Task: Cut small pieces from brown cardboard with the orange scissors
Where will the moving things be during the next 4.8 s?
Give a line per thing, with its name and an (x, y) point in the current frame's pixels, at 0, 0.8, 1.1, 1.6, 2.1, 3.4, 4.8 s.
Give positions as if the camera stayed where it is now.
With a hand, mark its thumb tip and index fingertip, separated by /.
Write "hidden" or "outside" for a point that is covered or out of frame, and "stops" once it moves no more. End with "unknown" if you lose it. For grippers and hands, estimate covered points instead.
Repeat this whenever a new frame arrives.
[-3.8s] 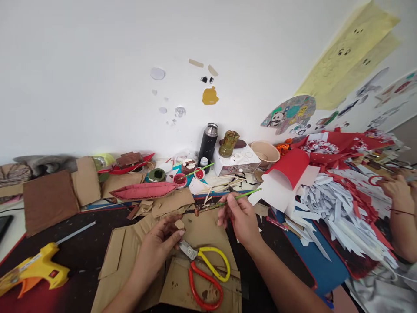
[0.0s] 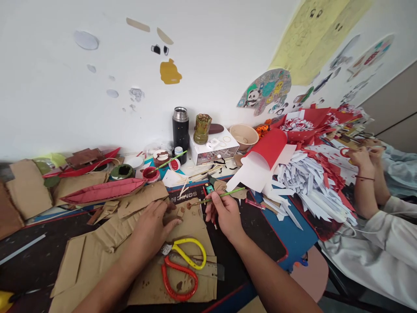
left hand: (176, 217)/(174, 212) (178, 216)/(175, 212) (171, 210)/(185, 206) (176, 213)/(177, 210) stops

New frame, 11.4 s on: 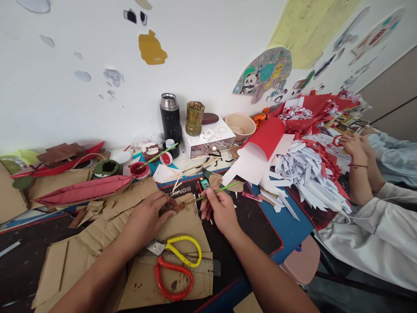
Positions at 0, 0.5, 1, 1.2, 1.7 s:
left hand: (173, 208)/(175, 208) (174, 208)/(174, 209) (173, 209)/(174, 210) (174, 209)/(175, 210) (164, 211)/(168, 210)

